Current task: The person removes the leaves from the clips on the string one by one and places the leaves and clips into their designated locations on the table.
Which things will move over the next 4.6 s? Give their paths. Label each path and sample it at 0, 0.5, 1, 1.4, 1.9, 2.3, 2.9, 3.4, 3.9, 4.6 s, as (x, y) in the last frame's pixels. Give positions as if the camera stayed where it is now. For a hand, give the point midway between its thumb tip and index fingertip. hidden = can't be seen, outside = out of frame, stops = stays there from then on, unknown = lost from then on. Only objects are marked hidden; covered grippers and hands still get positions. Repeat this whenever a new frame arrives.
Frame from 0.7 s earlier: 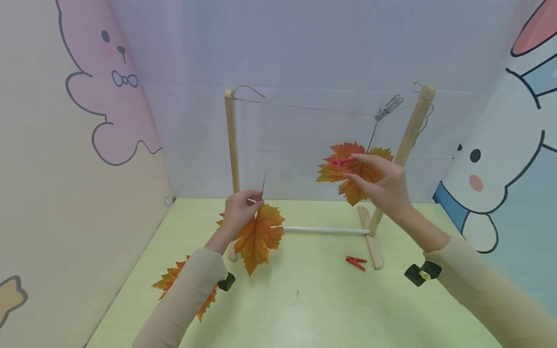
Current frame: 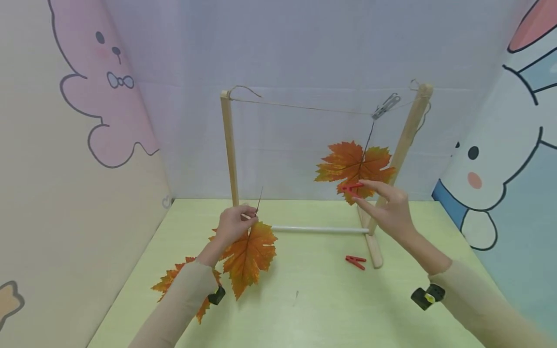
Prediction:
orange maple leaf: (248, 254) (244, 266) (244, 276) (244, 281) (243, 289) (245, 290) (250, 290) stops
red clothespin: (352, 189) (358, 211) (362, 226) (363, 239) (359, 244) (356, 251) (357, 256) (356, 260) (360, 262) (370, 269)
left hand: (256, 216) (255, 227) (257, 237) (256, 242) (255, 250) (253, 251) (257, 255) (256, 260) stops
right hand: (356, 193) (362, 214) (366, 230) (365, 241) (361, 247) (358, 253) (360, 258) (361, 261) (367, 264) (372, 271)

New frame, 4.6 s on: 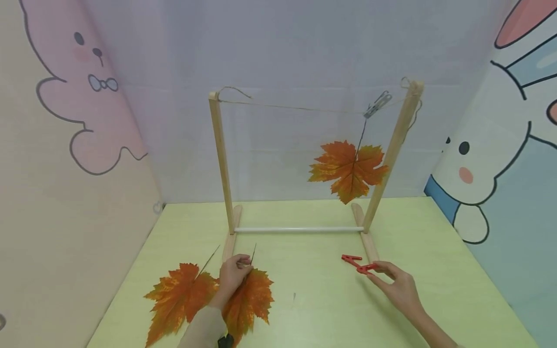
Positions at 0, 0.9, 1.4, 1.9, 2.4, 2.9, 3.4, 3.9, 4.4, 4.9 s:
orange maple leaf: (246, 298) (247, 298) (252, 297) (253, 308) stops
red clothespin: (366, 269) (367, 276) (364, 280) (361, 281) stops
left hand: (250, 262) (250, 263) (250, 263) (249, 259) (249, 257) (249, 254) (250, 252) (257, 236) (267, 202) (276, 186)
right hand: (368, 270) (370, 277) (364, 280) (362, 281) (364, 283) (364, 282) (364, 282) (369, 270) (369, 251) (371, 234)

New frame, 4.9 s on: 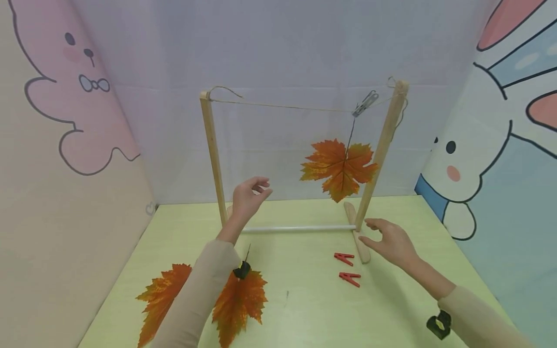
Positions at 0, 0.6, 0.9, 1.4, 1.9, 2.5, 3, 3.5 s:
left hand: (268, 185) (276, 180) (283, 173) (298, 165) (312, 160) (327, 156) (342, 146) (352, 139)
right hand: (362, 231) (367, 208) (363, 197) (365, 181) (374, 145) (379, 112) (382, 94) (374, 94)

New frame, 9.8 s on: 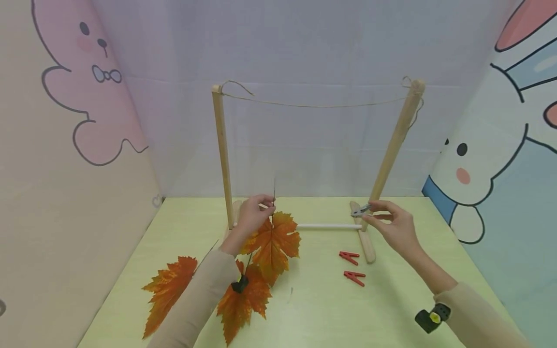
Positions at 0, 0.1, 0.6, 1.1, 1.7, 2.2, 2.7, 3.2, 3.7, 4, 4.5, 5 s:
orange maple leaf: (272, 244) (272, 246) (270, 259) (272, 269) (276, 271) (279, 270) (282, 272) (282, 274) stops
gray clothespin: (361, 212) (359, 214) (351, 235) (344, 250) (347, 257) (348, 264) (350, 275) (349, 281) (348, 286) (348, 289) (345, 291) (343, 291)
left hand: (274, 205) (273, 207) (271, 218) (265, 229) (260, 238) (261, 242) (261, 241) (261, 243) (261, 245) (260, 245) (257, 247) (247, 266)
right hand: (365, 211) (363, 214) (354, 233) (346, 249) (350, 256) (350, 263) (352, 272) (350, 278) (349, 283) (349, 286) (349, 291) (348, 293)

